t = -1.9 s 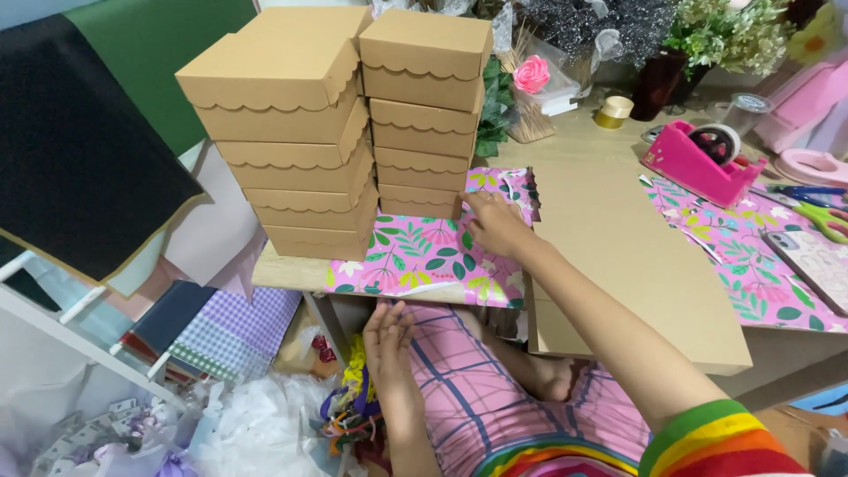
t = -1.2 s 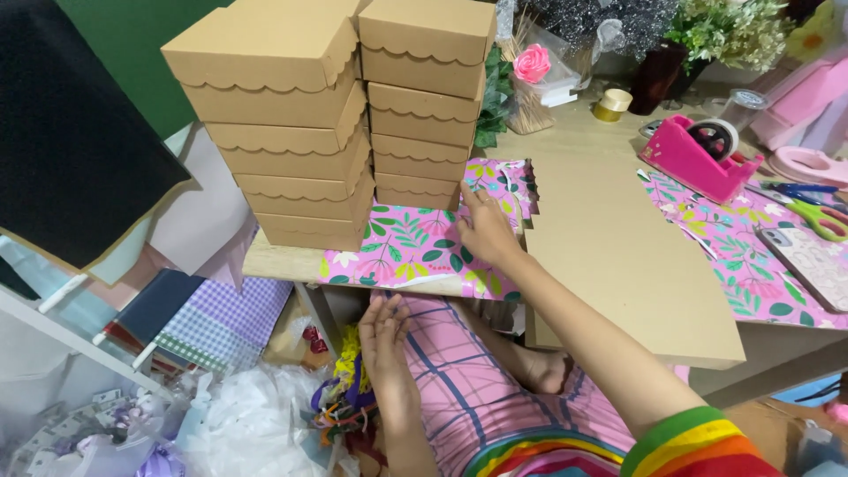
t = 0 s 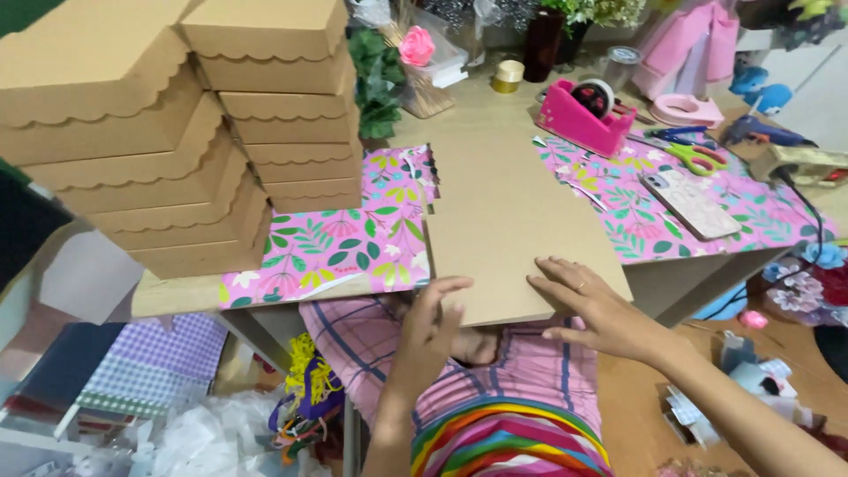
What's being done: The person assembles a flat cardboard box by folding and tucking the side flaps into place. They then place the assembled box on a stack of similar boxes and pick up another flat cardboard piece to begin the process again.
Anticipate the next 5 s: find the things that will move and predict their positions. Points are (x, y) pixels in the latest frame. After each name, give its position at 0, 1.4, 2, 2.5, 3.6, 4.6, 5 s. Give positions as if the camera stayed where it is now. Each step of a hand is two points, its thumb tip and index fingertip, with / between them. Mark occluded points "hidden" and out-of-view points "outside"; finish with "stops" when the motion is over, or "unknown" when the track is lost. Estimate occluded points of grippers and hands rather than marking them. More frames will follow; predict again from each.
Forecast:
flat brown cardboard box blank: (510, 219) (525, 226) (526, 217) (515, 211) (518, 209) (519, 226) (530, 226)
left hand: (457, 304)/(466, 285) (510, 344)/(521, 275) (528, 296)/(517, 283) (493, 247)/(465, 238) (449, 228)/(440, 208) (461, 222)/(481, 218) (487, 240)/(506, 251)
right hand: (546, 334)/(529, 278) (597, 327)/(578, 283) (590, 275)/(577, 269) (548, 224)/(558, 215) (452, 228)/(455, 194) (608, 306)/(614, 307) (656, 261)/(664, 262)

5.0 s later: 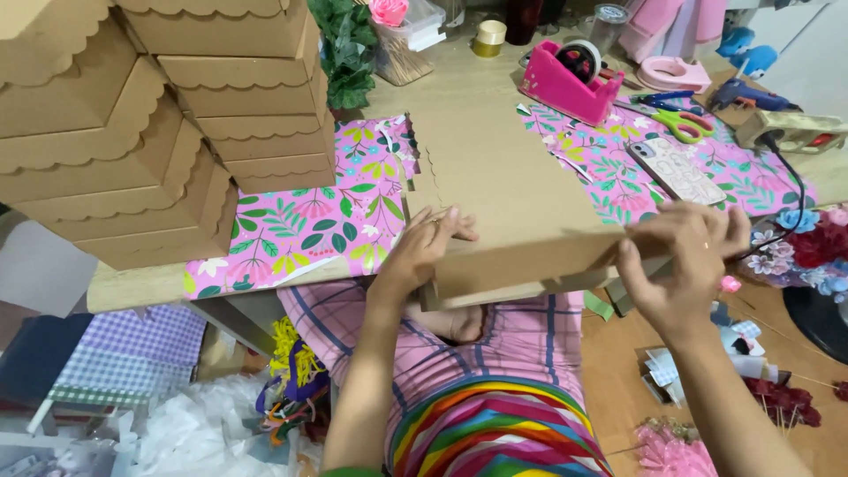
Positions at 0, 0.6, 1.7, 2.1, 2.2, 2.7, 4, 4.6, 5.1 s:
flat brown cardboard box blank: (501, 199) (502, 175) (498, 193) (498, 190) (500, 191) (530, 190) (522, 170) (504, 177) (501, 187)
left hand: (456, 214)/(476, 225) (443, 203)/(444, 196) (442, 217)/(421, 206) (427, 210)/(421, 208) (427, 210)/(421, 209) (443, 230)/(447, 243) (401, 176)/(387, 170) (446, 193)/(418, 168) (453, 223)/(441, 217)
right hand: (629, 237)/(637, 239) (550, 130)/(557, 129) (519, 190)/(529, 165) (443, 201)/(456, 170) (435, 202)/(446, 171) (543, 242)/(540, 205) (578, 222)/(593, 188) (569, 198)/(569, 200) (575, 219)/(600, 201)

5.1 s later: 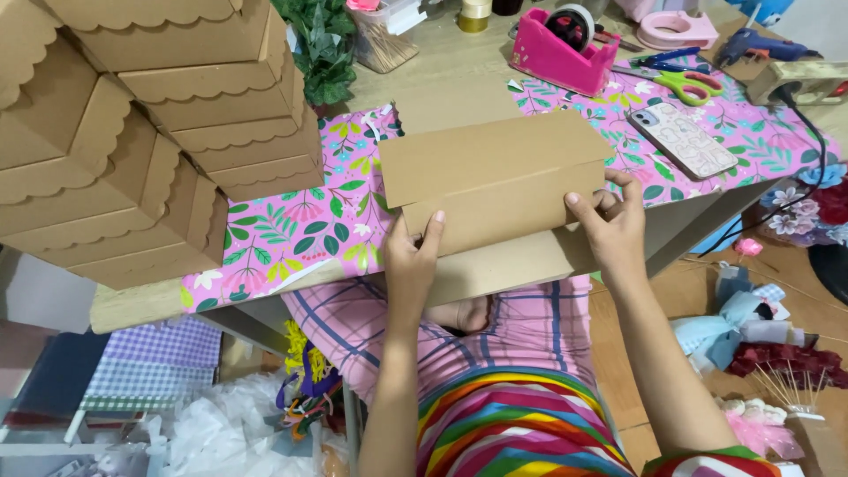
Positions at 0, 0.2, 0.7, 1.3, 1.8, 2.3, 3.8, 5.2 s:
flat brown cardboard box blank: (490, 172) (494, 178) (479, 185) (476, 187) (476, 186) (479, 185) (477, 189) (503, 209)
left hand: (441, 215)/(429, 209) (447, 227)/(429, 225) (446, 244)/(419, 229) (428, 235)/(425, 230) (427, 232)/(424, 232) (428, 234)/(425, 232) (400, 216)/(410, 212) (480, 279)/(480, 265)
right hand: (571, 199)/(596, 178) (572, 200)/(610, 172) (522, 201)/(513, 163) (430, 219)/(441, 180) (461, 208)/(476, 170) (531, 181)/(545, 153) (583, 236)/(573, 214) (562, 260)/(584, 201)

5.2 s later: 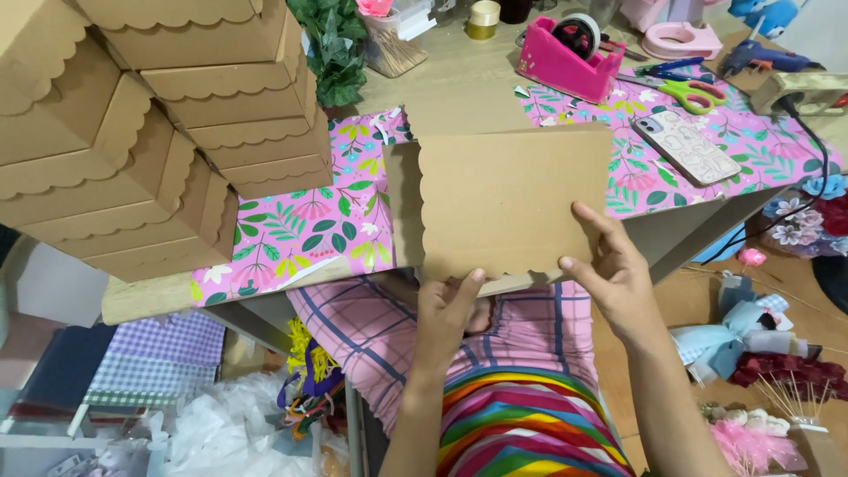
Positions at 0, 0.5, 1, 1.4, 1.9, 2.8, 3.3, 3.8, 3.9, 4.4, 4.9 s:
flat brown cardboard box blank: (506, 208) (507, 214) (484, 229) (495, 254) (500, 257) (483, 256) (474, 203) (460, 222) (459, 224) (453, 220) (448, 220)
left hand: (483, 275)/(483, 262) (492, 284)/(498, 298) (493, 296)/(500, 302) (458, 288)/(411, 269) (471, 282)/(482, 260) (451, 250)/(461, 237) (338, 175)/(340, 161) (368, 274)/(353, 230) (439, 296)/(430, 244) (504, 320)/(503, 258) (506, 317)/(498, 255)
right hand: (564, 259)/(586, 201) (508, 288)/(509, 207) (507, 295)/(482, 228) (516, 271)/(485, 242) (492, 270)/(472, 237) (562, 243)/(560, 179) (504, 359)/(478, 312) (573, 296)/(549, 273) (572, 300)/(548, 272) (554, 234)/(561, 223) (497, 210)/(512, 172)

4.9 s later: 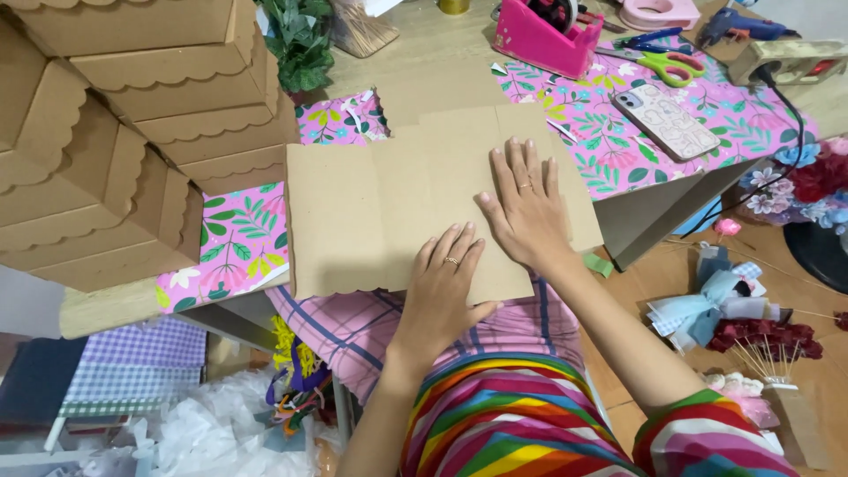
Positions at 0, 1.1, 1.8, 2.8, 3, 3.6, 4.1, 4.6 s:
flat brown cardboard box blank: (431, 208) (432, 209) (432, 209) (438, 207) (436, 210) (439, 202) (438, 200) (486, 190)
left hand: (495, 305)/(484, 243) (500, 306)/(483, 240) (502, 225)/(467, 241) (470, 218)/(456, 186) (468, 221)/(454, 189) (448, 227)/(444, 182) (421, 225)/(420, 174) (498, 288)/(479, 219)
right hand: (481, 195)/(494, 155) (524, 187)/(506, 190) (541, 261)/(550, 266) (500, 246)/(495, 193) (500, 226)/(502, 178) (445, 197)/(454, 151) (429, 196)/(437, 191) (498, 187)/(498, 180)

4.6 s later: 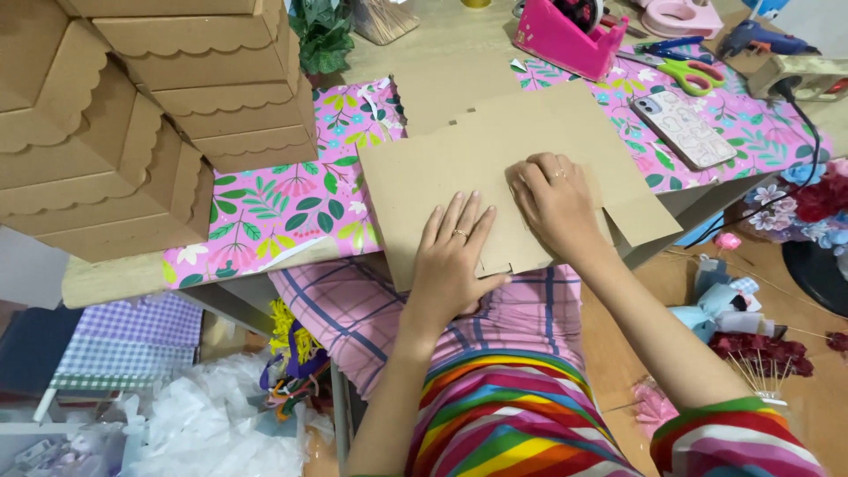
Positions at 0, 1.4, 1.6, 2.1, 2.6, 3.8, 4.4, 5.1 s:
flat brown cardboard box blank: (504, 183) (505, 184) (505, 183) (504, 179) (542, 178) (552, 189) stops
left hand: (509, 281)/(495, 211) (500, 222)/(480, 190) (470, 214)/(472, 184) (457, 210)/(451, 171) (481, 222)/(481, 191) (457, 299)/(453, 260) (439, 257)/(454, 235) (459, 259)/(449, 222)
right hand: (515, 180)/(516, 174) (504, 203)/(511, 177) (480, 194)/(491, 165) (449, 199)/(461, 176) (492, 182)/(505, 146) (511, 294)/(499, 213) (501, 256)/(500, 216) (464, 258)/(479, 191)

